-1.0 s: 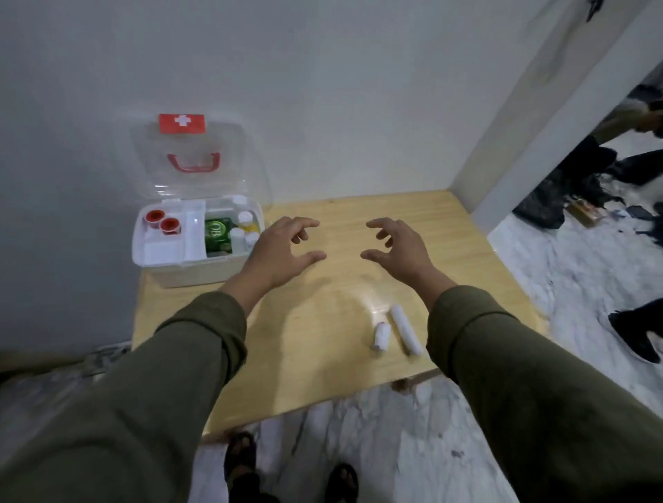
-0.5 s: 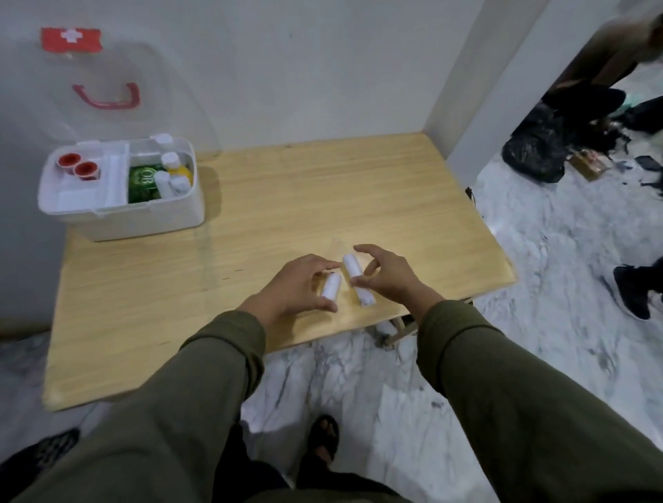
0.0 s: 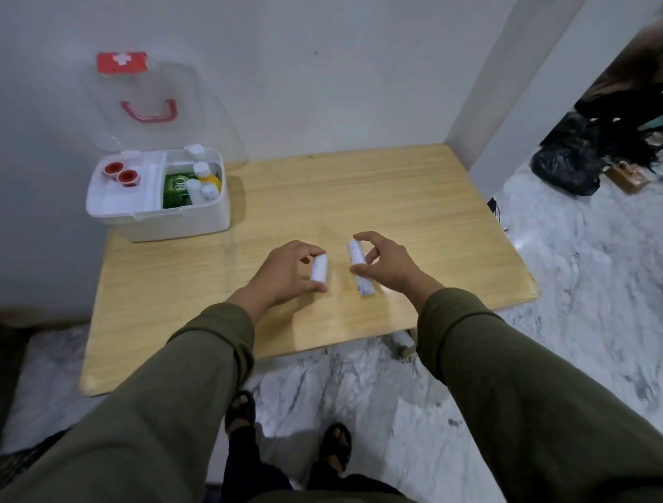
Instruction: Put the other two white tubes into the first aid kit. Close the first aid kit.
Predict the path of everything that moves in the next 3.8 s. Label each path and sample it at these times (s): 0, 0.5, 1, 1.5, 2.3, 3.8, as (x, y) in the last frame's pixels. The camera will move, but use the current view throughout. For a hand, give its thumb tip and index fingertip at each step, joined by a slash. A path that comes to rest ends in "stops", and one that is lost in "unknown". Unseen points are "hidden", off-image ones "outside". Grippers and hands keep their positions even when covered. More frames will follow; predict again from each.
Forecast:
short white tube: (319, 269) (162, 192) (83, 189) (89, 191) (88, 192) hidden
long white tube: (359, 267) (210, 171) (117, 162) (132, 186) (124, 177) hidden
clear first aid kit lid with red handle: (148, 108) (148, 108) (148, 108) (148, 108) (143, 108) (168, 186)
left hand: (328, 290)/(324, 253) (185, 218)/(176, 176) (106, 211)/(107, 173) (109, 210)/(111, 176) (56, 63)/(55, 52) (141, 215)/(94, 168)
right hand: (352, 267)/(353, 237) (211, 175)/(218, 138) (120, 167)/(137, 136) (125, 173)/(148, 149) (102, 71)/(133, 46) (157, 213)/(172, 164)

